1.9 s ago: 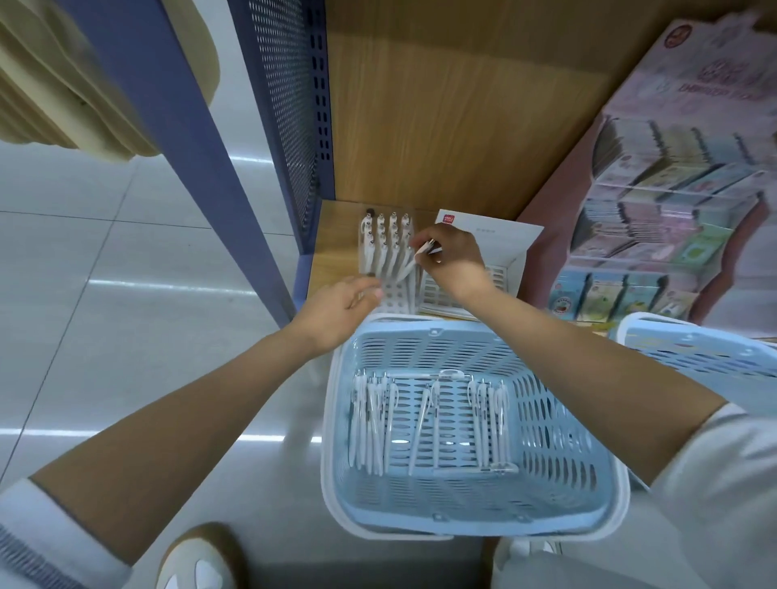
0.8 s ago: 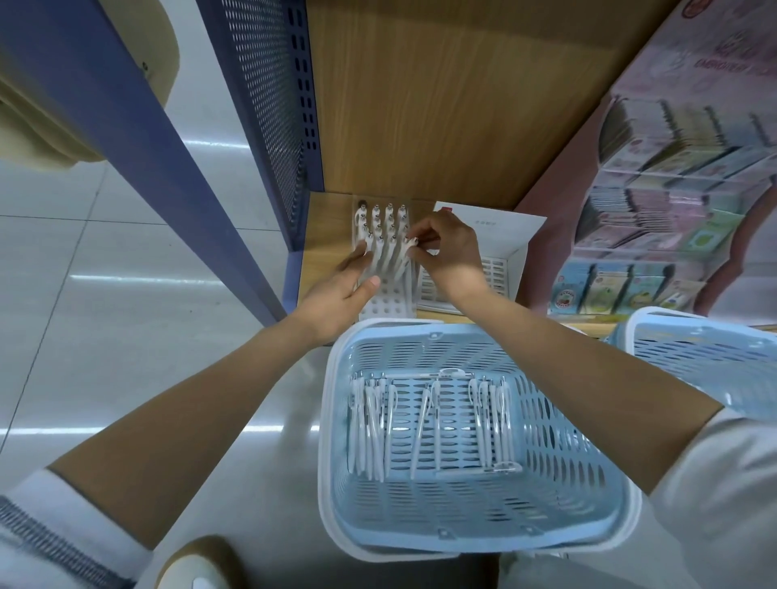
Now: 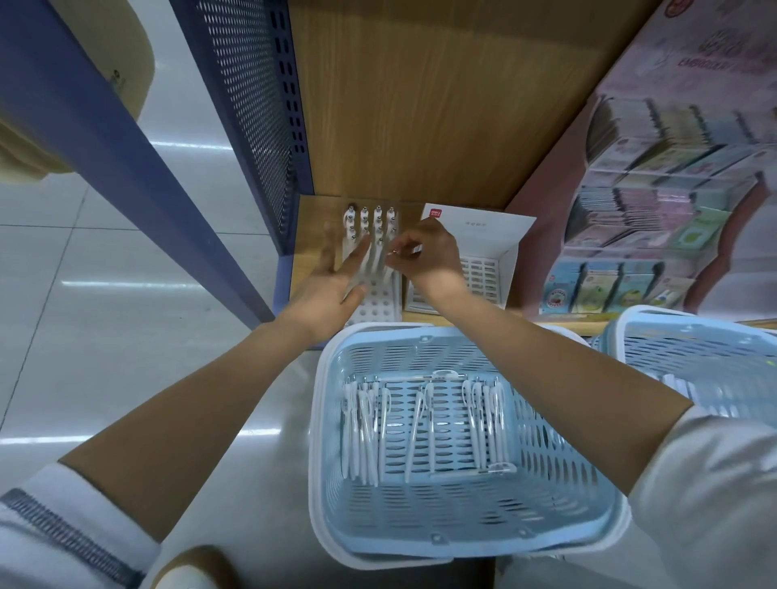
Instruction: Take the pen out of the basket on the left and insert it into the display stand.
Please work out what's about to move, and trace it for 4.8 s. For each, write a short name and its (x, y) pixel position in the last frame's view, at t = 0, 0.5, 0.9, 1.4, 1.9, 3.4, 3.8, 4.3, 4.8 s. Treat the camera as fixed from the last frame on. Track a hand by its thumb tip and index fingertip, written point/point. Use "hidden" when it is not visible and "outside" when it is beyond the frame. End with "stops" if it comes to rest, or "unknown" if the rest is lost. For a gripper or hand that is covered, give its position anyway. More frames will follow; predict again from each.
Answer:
white pen: (388, 264) (393, 242) (395, 247) (392, 251) (392, 251) hidden hidden hidden hidden
bunch of white pens: (367, 432) (367, 432) (367, 432) (367, 432) (366, 437) (423, 281) (403, 310) (381, 271) (357, 250)
white pen: hidden hidden hidden hidden hidden hidden hidden (379, 313) (380, 274)
left hand: (362, 284)/(367, 232) (369, 250)/(371, 204) (368, 254)/(366, 216) (385, 363)/(397, 320) (371, 359)/(390, 320) (434, 295)/(438, 291) (419, 313)/(424, 316) (399, 274)/(400, 293) (378, 252)/(380, 275)
right hand: (387, 258)/(390, 253) (393, 233)/(394, 227) (395, 236)/(399, 221) (392, 376)/(397, 389) (340, 423)/(371, 409) (407, 244)/(407, 264) (401, 245)/(403, 245) (413, 255)/(407, 255) (419, 232)/(411, 220)

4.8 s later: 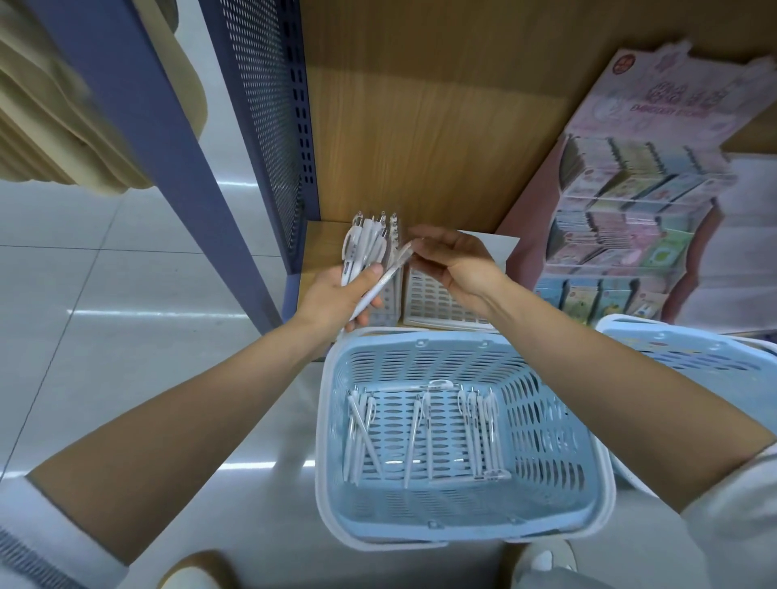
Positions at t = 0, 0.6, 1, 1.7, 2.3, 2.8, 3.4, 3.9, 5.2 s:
bunch of white pens: (361, 261) (339, 260) (335, 261) (336, 258) (344, 254) (328, 264) (325, 264) (325, 264) (338, 261)
white pen: (380, 283) (399, 250) (390, 263) (386, 266) (388, 265) (390, 263) hidden hidden hidden
white pen: hidden hidden hidden hidden (361, 267) (379, 243) (372, 257) (373, 257) hidden
left hand: (378, 262)/(381, 283) (356, 266)/(361, 281) (351, 266)/(354, 275) (351, 263)/(354, 272) (361, 255)/(368, 265) (345, 275)/(346, 287) (344, 276)/(344, 285) (343, 277)/(344, 284) (355, 266)/(362, 270)
right hand: (414, 247)/(408, 236) (411, 233)/(414, 229) (388, 252)/(386, 241) (379, 260)/(380, 251) (369, 242)/(364, 256) (393, 223)/(395, 227) (375, 238)/(379, 239) (374, 237)/(380, 237) (368, 241)/(369, 249)

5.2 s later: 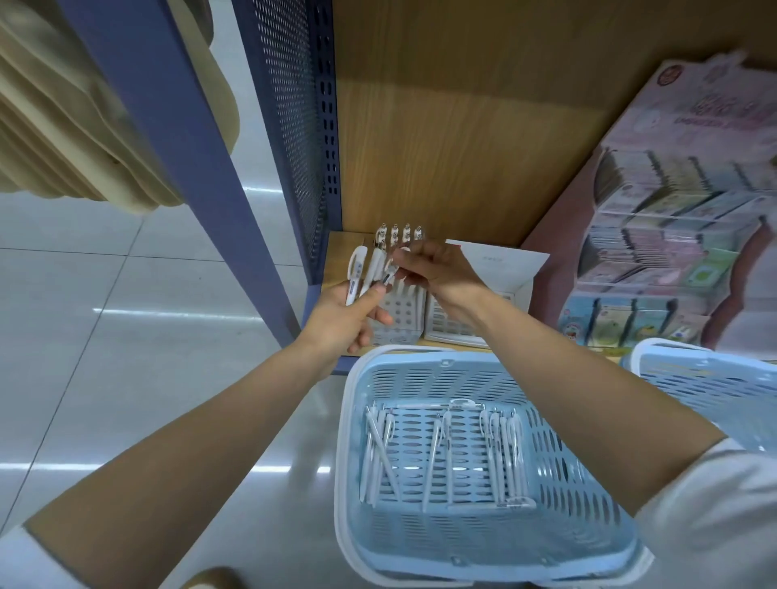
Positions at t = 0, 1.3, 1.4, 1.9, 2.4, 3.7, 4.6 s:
bunch of white pens: (363, 277) (338, 285) (339, 286) (338, 287) (336, 287) hidden hidden
white pen: hidden hidden hidden hidden hidden (375, 281) (395, 274)
left hand: (380, 281)/(386, 285) (354, 294)/(354, 300) (355, 295)/(354, 302) (355, 294)/(351, 303) (353, 294)/(350, 303) (370, 289)/(381, 297) (395, 282)/(397, 283)
right hand: (393, 256)/(393, 264) (388, 259)/(392, 251) (388, 257)/(391, 249) (389, 253)/(394, 245) (385, 264)/(387, 262) (423, 264)/(424, 255) (420, 255)/(417, 258)

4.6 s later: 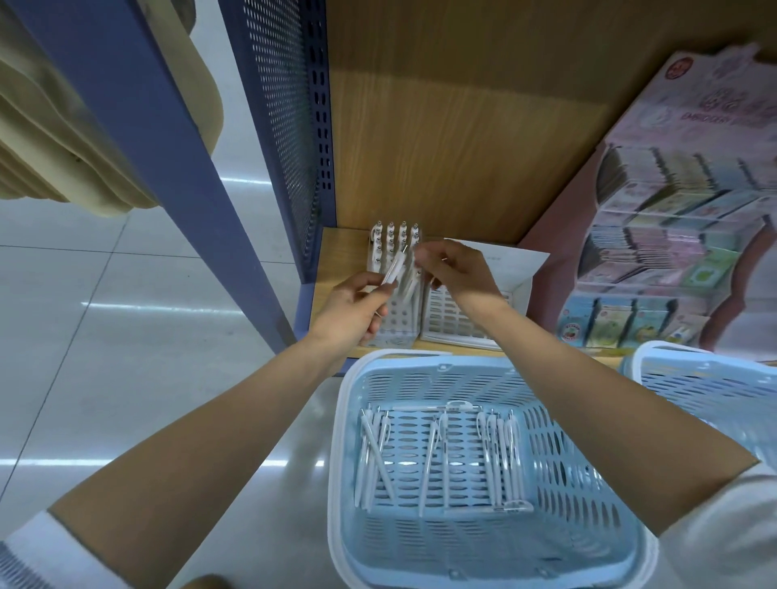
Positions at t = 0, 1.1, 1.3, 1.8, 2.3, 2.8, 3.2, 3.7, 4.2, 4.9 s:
bunch of white pens: (374, 458) (374, 458) (374, 458) (374, 458) (374, 458) (374, 458) (370, 466) (433, 438) (442, 319) (344, 284)
left hand: (391, 283)/(393, 284) (367, 299)/(380, 250) (366, 302)/(380, 252) (365, 301)/(381, 249) (393, 332)/(398, 306) (381, 365)/(400, 334) (378, 360)/(401, 334) (397, 353)/(409, 323) (445, 328)/(450, 348) (350, 300)/(357, 312)
right hand: (417, 255)/(414, 258) (410, 268)/(420, 268) (409, 275)/(418, 273) (400, 285)/(405, 274) (420, 283)/(416, 288) (378, 431)/(390, 425) (352, 438)/(364, 443) (404, 412)/(412, 418) (429, 284)/(431, 293) (464, 221)/(465, 224)

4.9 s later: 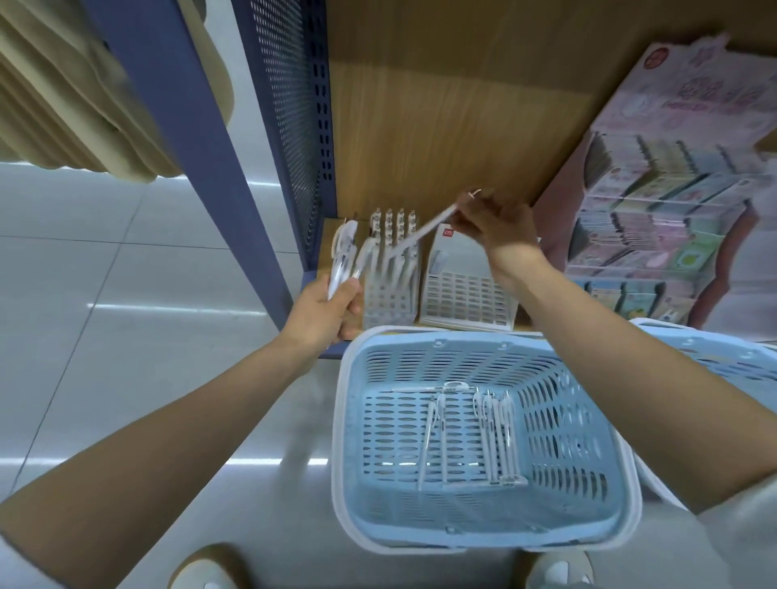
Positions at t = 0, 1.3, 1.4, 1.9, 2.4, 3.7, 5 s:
bunch of white pens: (345, 262) (334, 272) (335, 271) (348, 259) (340, 260) (375, 258) (369, 260)
white pen: (429, 226) (386, 271) (387, 272) hidden hidden hidden hidden
white pen: hidden hidden hidden (367, 263) (384, 260) hidden hidden
white pen: hidden hidden hidden hidden hidden (390, 262) (409, 281)
left hand: (351, 277)/(358, 289) (339, 285)/(349, 298) (339, 284)/(349, 300) (357, 274)/(364, 283) (344, 263)/(358, 289) (389, 269)/(394, 274) (366, 271)/(377, 288)
right hand: (457, 203)/(459, 205) (386, 262)/(391, 253) (388, 265)/(393, 256) (373, 250)/(371, 250) (387, 246)/(391, 237) (386, 237)/(388, 246) (398, 277)/(414, 271)

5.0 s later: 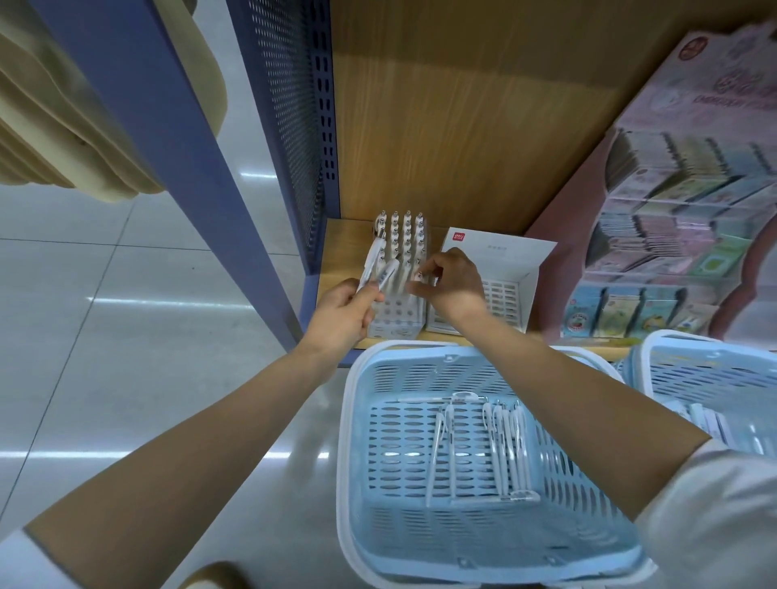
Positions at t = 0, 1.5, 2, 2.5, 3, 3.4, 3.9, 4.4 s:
white pen: hidden (376, 264) (378, 268) (384, 268) (404, 253) (395, 273) (394, 273) (392, 284)
left hand: (372, 282)/(383, 299) (364, 274)/(382, 289) (366, 280)/(383, 293) (371, 282)/(388, 294) (381, 275)/(388, 270) (364, 295)/(383, 250) stops
right hand: (405, 285)/(422, 279) (411, 263)/(410, 255) (406, 276)/(413, 266) (406, 278)/(413, 274) (423, 227)/(416, 232) (404, 265)/(400, 261) (399, 257)/(397, 255) (390, 277)/(399, 271)

